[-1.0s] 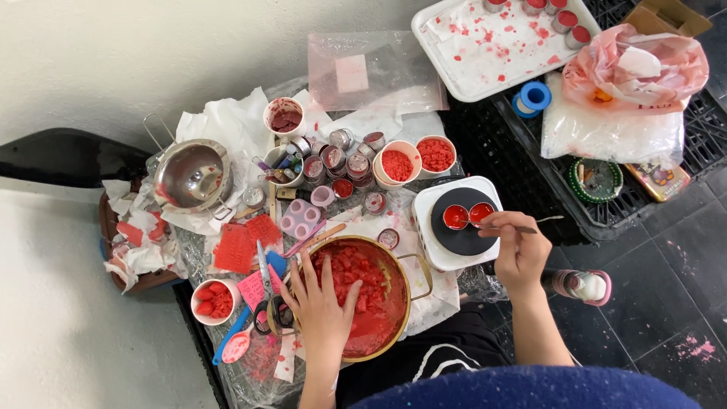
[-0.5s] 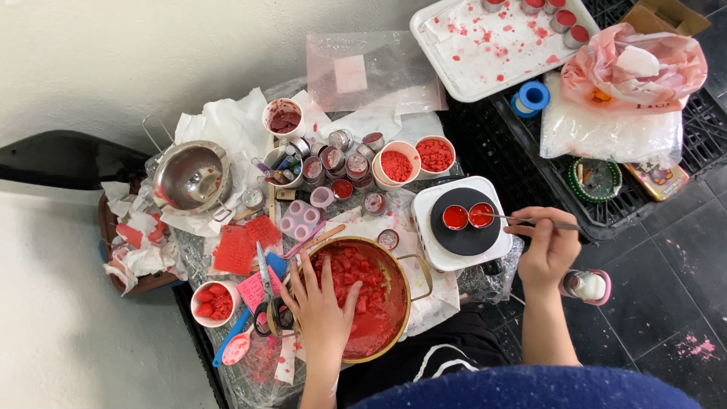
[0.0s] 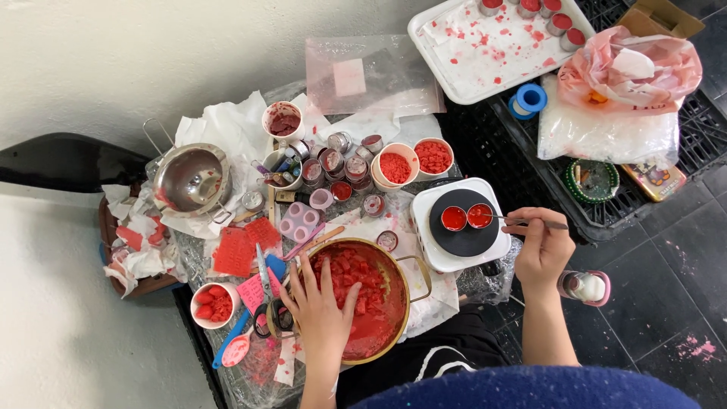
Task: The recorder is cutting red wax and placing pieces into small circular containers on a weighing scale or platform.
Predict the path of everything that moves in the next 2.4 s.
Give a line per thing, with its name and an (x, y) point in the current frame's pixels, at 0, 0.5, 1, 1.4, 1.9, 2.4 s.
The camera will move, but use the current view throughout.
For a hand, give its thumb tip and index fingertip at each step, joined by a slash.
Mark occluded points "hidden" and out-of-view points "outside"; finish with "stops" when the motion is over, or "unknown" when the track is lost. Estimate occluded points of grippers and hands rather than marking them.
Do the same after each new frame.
thin metal spatula tool: (524, 220) (536, 234) (423, 271) (430, 267) (433, 266) (432, 275)
left hand: (356, 285)/(323, 261) (355, 288)/(313, 260) (328, 296)/(301, 269) (330, 293)/(298, 268) (325, 291)/(292, 269) (324, 290)/(292, 269)
right hand: (537, 216)/(526, 210) (548, 229)/(539, 221) (423, 268)/(415, 265) (437, 260)/(427, 257) (441, 256)/(431, 256) (439, 271)/(431, 279)

